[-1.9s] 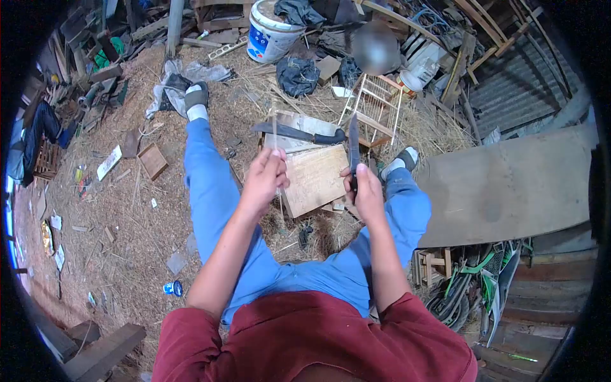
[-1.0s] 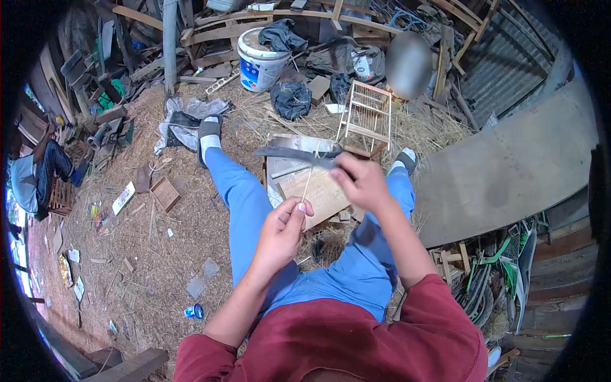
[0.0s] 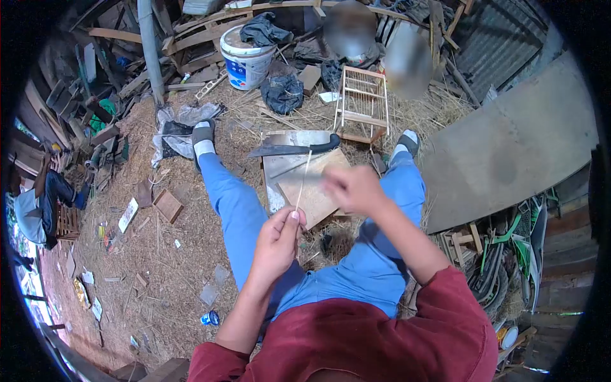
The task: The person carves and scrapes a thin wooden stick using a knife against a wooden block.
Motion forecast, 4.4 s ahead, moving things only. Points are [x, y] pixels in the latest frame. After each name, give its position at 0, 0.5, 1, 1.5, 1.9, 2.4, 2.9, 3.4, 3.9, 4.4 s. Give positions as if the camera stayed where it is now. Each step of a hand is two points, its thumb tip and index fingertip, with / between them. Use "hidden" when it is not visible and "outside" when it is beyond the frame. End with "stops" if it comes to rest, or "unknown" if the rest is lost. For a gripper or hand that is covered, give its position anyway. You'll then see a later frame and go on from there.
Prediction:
thin wooden stick: [303, 183] [289, 181] stops
small black-handled knife: [313, 179] [315, 159] [297, 191] [300, 192] [308, 180] [316, 172] [308, 178] [308, 176] [310, 176] [307, 180]
left hand: [297, 213]/[305, 223] [280, 186]/[276, 190] [283, 190]/[282, 194] stops
right hand: [322, 186]/[327, 178] [319, 167]/[321, 182] [305, 196]/[315, 200] [307, 195]/[317, 199] [312, 185]/[323, 190] [321, 176]/[330, 184] [313, 182]/[321, 190] [314, 181]/[323, 188] [313, 184]/[320, 192] [311, 183]/[320, 193]

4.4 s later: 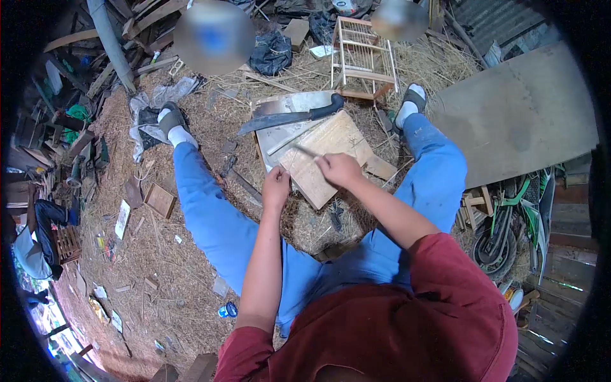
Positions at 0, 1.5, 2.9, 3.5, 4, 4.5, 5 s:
thin wooden stick: [292, 156] [293, 157] [255, 136] [293, 69] [315, 77] [344, 97] [364, 100]
small black-handled knife: [312, 154] [308, 169] [323, 138] [353, 86] [351, 76] [372, 77] [377, 70]
left hand: [287, 172]/[285, 176] [286, 170]/[285, 175] [267, 146]/[266, 144] [284, 69]/[284, 72] [307, 78]/[303, 72] [318, 105]/[312, 107] [358, 117]/[358, 122]
right hand: [318, 157]/[328, 166] [317, 173]/[329, 178] [327, 149]/[334, 151] [343, 89]/[341, 97] [345, 86]/[346, 89] [369, 89]/[365, 97] [380, 94]/[378, 101]

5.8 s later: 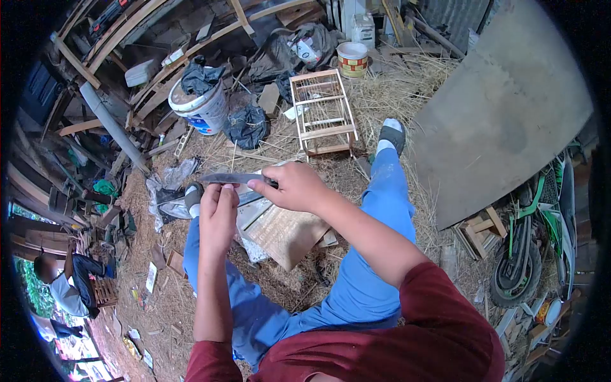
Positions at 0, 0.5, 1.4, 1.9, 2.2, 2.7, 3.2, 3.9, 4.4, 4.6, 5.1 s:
thin wooden stick: [232, 170] [219, 174] [216, 186] [208, 194] [181, 206] [186, 197] [199, 190] [237, 209] [219, 233] [180, 241] [165, 256]
small black-handled knife: [241, 179] [232, 186] [234, 179] [233, 176] [232, 167] [243, 164] [264, 164] [239, 216] [213, 254] [190, 246] [170, 216]
left hand: [228, 185]/[235, 189] [218, 191]/[222, 201] [214, 200]/[222, 200] [210, 209]/[217, 208] [171, 200]/[171, 192] [154, 209]/[153, 203] [155, 222]/[149, 221] [239, 232]/[242, 228] [221, 260]/[235, 262] [183, 268]/[197, 263] [167, 273]/[180, 269]
right hand: [251, 187]/[274, 187] [239, 193]/[262, 190] [242, 188]/[266, 187] [242, 184]/[264, 190] [241, 181]/[257, 195] [245, 180]/[252, 186] [249, 173]/[255, 180] [254, 229]/[279, 210] [222, 264]/[249, 237] [200, 262]/[237, 241] [177, 238]/[216, 220]

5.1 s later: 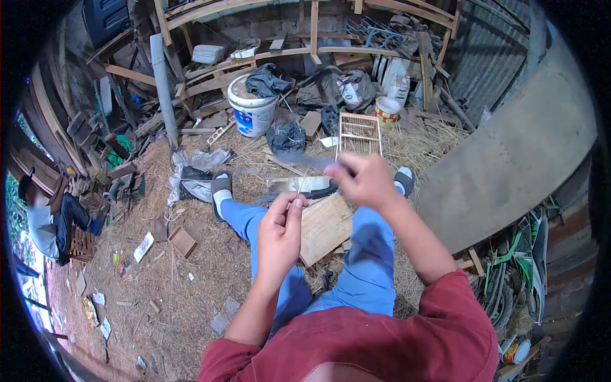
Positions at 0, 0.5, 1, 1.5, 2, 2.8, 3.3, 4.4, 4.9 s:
thin wooden stick: [301, 187] [318, 181] [340, 178] [314, 203] [304, 211] [294, 215] stops
small black-handled knife: [315, 162] [331, 160] [360, 144] [348, 188] [324, 217] [321, 214] stops
left hand: [298, 200]/[306, 201] [315, 200]/[318, 200] [332, 191]/[332, 192] [300, 211]/[298, 214] [291, 218]/[289, 218] [278, 224]/[276, 225] stops
right hand: [323, 176]/[346, 175] [335, 182]/[354, 181] [346, 166]/[347, 170] [345, 196]/[344, 197] [327, 220]/[329, 225] [322, 221]/[325, 226] stops

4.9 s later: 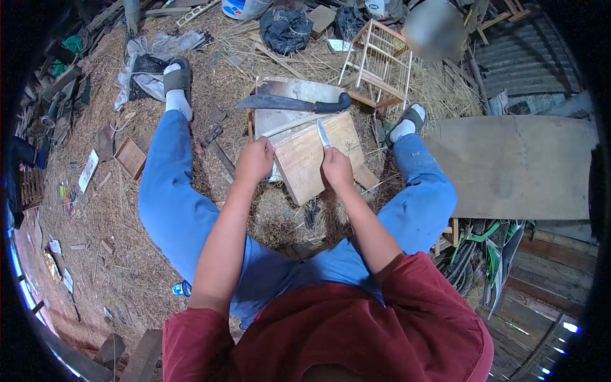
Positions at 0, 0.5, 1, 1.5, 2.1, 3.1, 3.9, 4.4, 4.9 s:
thin wooden stick: [293, 135] [294, 133] [293, 133] [295, 134] [296, 135] [296, 135] [298, 134] [296, 135] [323, 123]
small black-handled knife: [324, 138] [301, 150] [301, 149] [320, 141] [318, 140] [329, 136] [295, 154] [307, 147] [363, 123]
left hand: [271, 148]/[266, 149] [271, 147]/[267, 146] [272, 148]/[267, 149] [272, 149]/[267, 148] [272, 147]/[267, 149] [273, 148]/[268, 151] [271, 148]/[267, 150] [273, 147]/[267, 149] [286, 149]/[281, 153]
right hand: [326, 148]/[325, 156] [309, 160]/[309, 165] [309, 160]/[309, 168] [324, 149]/[322, 159] [321, 150]/[320, 160] [331, 145]/[331, 154] [306, 162]/[306, 169] [314, 156]/[316, 165] [357, 126]/[352, 138]

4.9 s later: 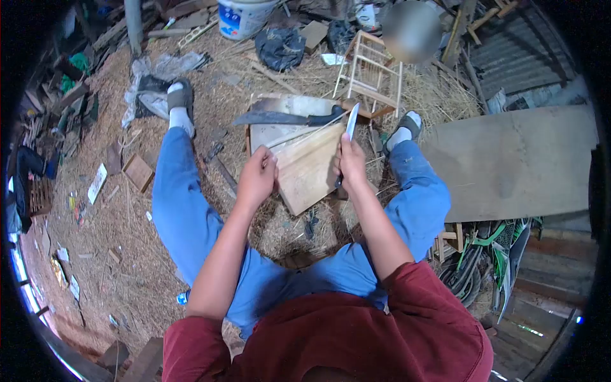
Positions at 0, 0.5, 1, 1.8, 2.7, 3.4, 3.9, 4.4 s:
thin wooden stick: [309, 134] [379, 132] [414, 119] [439, 152] [461, 157] [476, 182] [444, 182] [416, 178]
small black-handled knife: [349, 132] [415, 104] [455, 105] [459, 114] [497, 119] [402, 229] [421, 174] [411, 152]
left hand: [276, 160]/[272, 164] [317, 197]/[313, 194] [399, 163]/[397, 167] [429, 182]/[422, 185] [430, 203]/[427, 201] [419, 249]/[417, 254] [392, 254]/[387, 246] [369, 247]/[368, 246]
right hand: [344, 135]/[341, 147] [401, 107]/[398, 115] [448, 119]/[433, 113] [457, 151]/[448, 145] [479, 140]/[466, 139] [421, 251]/[436, 229] [434, 207]/[447, 202] [412, 194]/[426, 196]

